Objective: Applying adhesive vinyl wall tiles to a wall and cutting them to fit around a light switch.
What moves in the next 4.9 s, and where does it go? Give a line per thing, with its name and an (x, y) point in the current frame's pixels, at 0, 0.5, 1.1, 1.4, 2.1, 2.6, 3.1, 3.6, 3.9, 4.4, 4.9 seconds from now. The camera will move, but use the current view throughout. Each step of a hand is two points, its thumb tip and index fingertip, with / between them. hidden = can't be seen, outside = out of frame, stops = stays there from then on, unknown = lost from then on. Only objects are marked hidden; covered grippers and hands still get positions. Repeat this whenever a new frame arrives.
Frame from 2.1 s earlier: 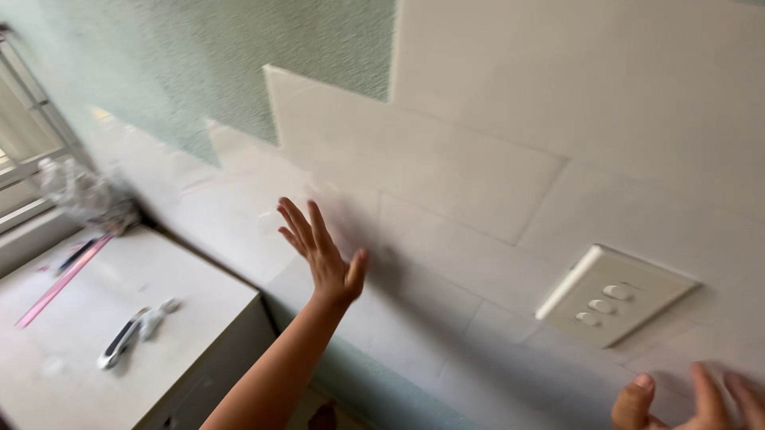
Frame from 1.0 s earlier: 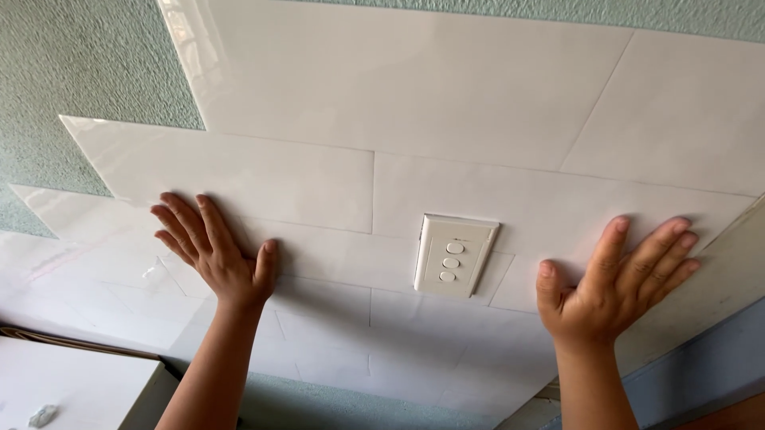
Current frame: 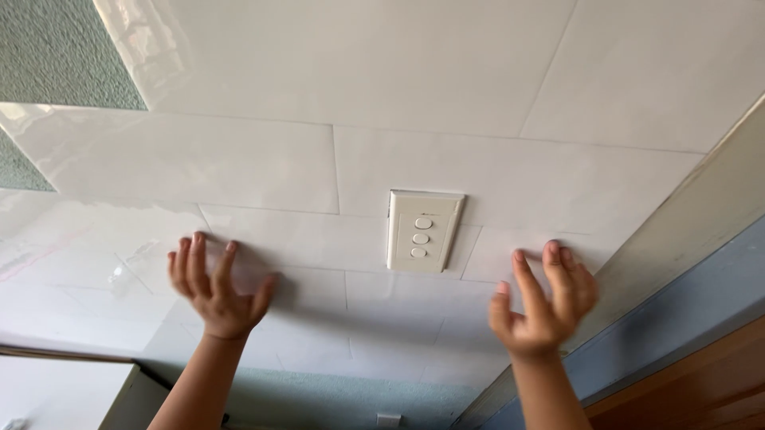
left hand: (273, 272)/(230, 241) (356, 195)/(313, 124) (355, 210)/(313, 147) (339, 269)/(308, 224) (342, 296)/(310, 260) (333, 307)/(311, 275) (327, 272)/(302, 229) (328, 261)/(293, 213) (321, 260)/(289, 213) (318, 258)/(285, 214) (316, 263)/(284, 219)
right hand: (506, 283)/(517, 254) (532, 168)/(588, 111) (536, 208)/(598, 163) (491, 289)/(536, 259) (475, 321)/(509, 298) (469, 333)/(497, 310) (526, 276)/(555, 246) (482, 275)/(526, 238) (467, 309)/(496, 280) (525, 305)/(541, 277) (520, 296)/(549, 272)

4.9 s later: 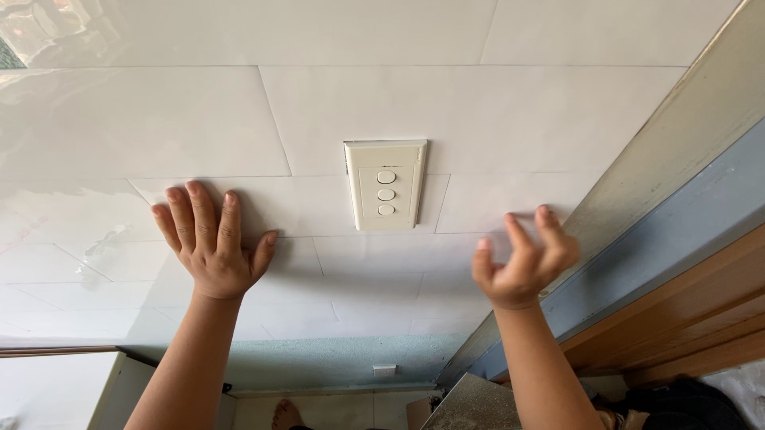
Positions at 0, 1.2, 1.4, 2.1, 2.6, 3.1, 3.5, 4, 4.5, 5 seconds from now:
left hand: (273, 230)/(230, 187) (274, 232)/(221, 190) (275, 232)/(224, 189) (181, 230)/(95, 198) (185, 235)/(107, 205) outside (46, 291)/outside (45, 293)/outside (75, 300)/(21, 276) (78, 250)/(33, 212)
right hand: (488, 242)/(515, 215) (469, 207)/(515, 164) (469, 208)/(514, 164) (467, 210)/(511, 170) (298, 301)/(285, 280) (196, 283)/(190, 274) (126, 262)/(117, 233) (80, 205)/(81, 149) (68, 204)/(73, 147) outside

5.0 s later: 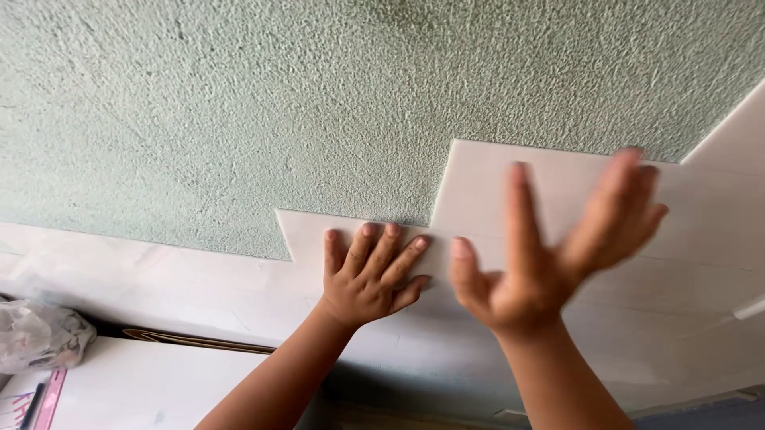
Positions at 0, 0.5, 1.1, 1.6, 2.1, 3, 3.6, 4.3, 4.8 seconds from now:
left hand: (428, 277)/(421, 238) (423, 279)/(412, 241) (385, 292)/(358, 252) (389, 289)/(356, 248) (417, 271)/(397, 226) (325, 265)/(266, 227) (187, 256)/(125, 255) (525, 303)/(526, 256) (602, 263)/(584, 198)
right hand: (465, 235)/(525, 162) (437, 221)/(476, 149) (480, 253)/(529, 206) (506, 252)/(542, 212) (479, 238)/(536, 189) (435, 265)/(493, 213) (289, 278)/(278, 246) (598, 251)/(644, 209) (625, 253)/(682, 195)

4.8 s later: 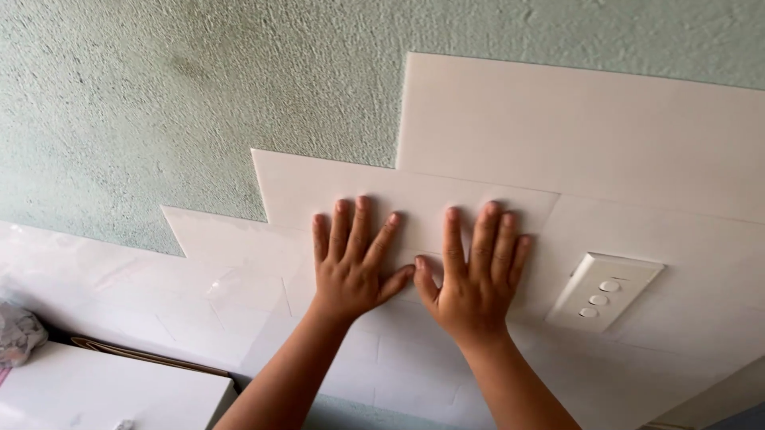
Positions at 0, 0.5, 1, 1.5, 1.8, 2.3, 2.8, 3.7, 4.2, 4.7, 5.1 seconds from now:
left hand: (414, 265)/(392, 211) (416, 266)/(389, 210) (490, 282)/(459, 210) (558, 266)/(541, 198) (541, 272)/(528, 210) (468, 288)/(440, 232) (443, 302)/(422, 259) (370, 304)/(340, 279) (345, 290)/(305, 245) (371, 267)/(323, 218) (380, 280)/(339, 230)
right hand: (423, 255)/(453, 211) outside outside (750, 308)/outside (714, 330)/outside (750, 334)/outside (675, 340)/(741, 317) unknown

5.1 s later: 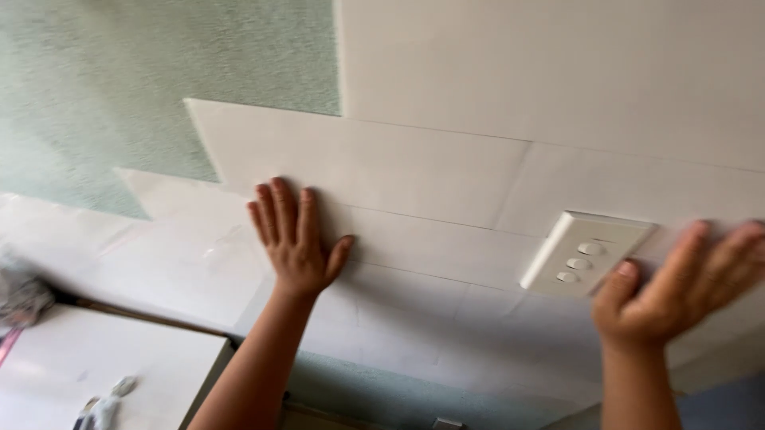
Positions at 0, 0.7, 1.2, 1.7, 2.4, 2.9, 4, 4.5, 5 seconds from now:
left hand: (347, 236)/(302, 188) (404, 225)/(359, 164) (394, 239)/(354, 185) (393, 296)/(366, 260) (419, 318)/(386, 272) (468, 405)/(469, 393) outside outside outside
right hand: (634, 263)/(702, 220) (637, 253)/(721, 206) (604, 286)/(669, 254) (601, 306)/(655, 278) (661, 356)/(726, 342) outside outside outside outside

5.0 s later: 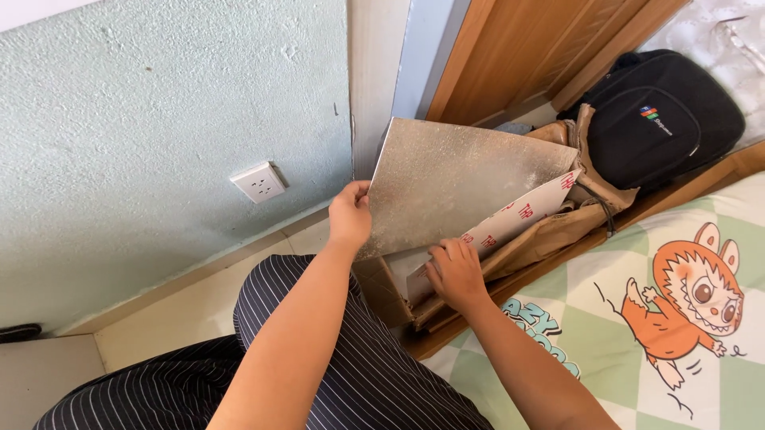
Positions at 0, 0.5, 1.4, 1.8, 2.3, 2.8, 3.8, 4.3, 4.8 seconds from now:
silver foil-backed tile sheet: (460, 185) (475, 182) (458, 183) (460, 186) (475, 183) (465, 182) (474, 164) (474, 163) (471, 154)
white tile sheet with red THP print: (502, 227) (513, 231) (518, 231) (520, 232) (518, 231) (517, 230) (500, 244) (500, 239) (507, 247)
left hand: (365, 198)/(372, 186) (373, 194)/(380, 183) (367, 199)/(373, 183) (369, 199)/(374, 185) (369, 200)/(373, 191) (365, 197)/(370, 188) (351, 191)/(356, 184) stops
right hand: (427, 266)/(430, 251) (430, 279)/(434, 269) (430, 278)/(432, 267) (431, 279)/(433, 267) (431, 277)/(433, 263) (432, 278)/(434, 267) (426, 273)/(430, 276) (399, 284)/(384, 273) (404, 301)/(388, 289)

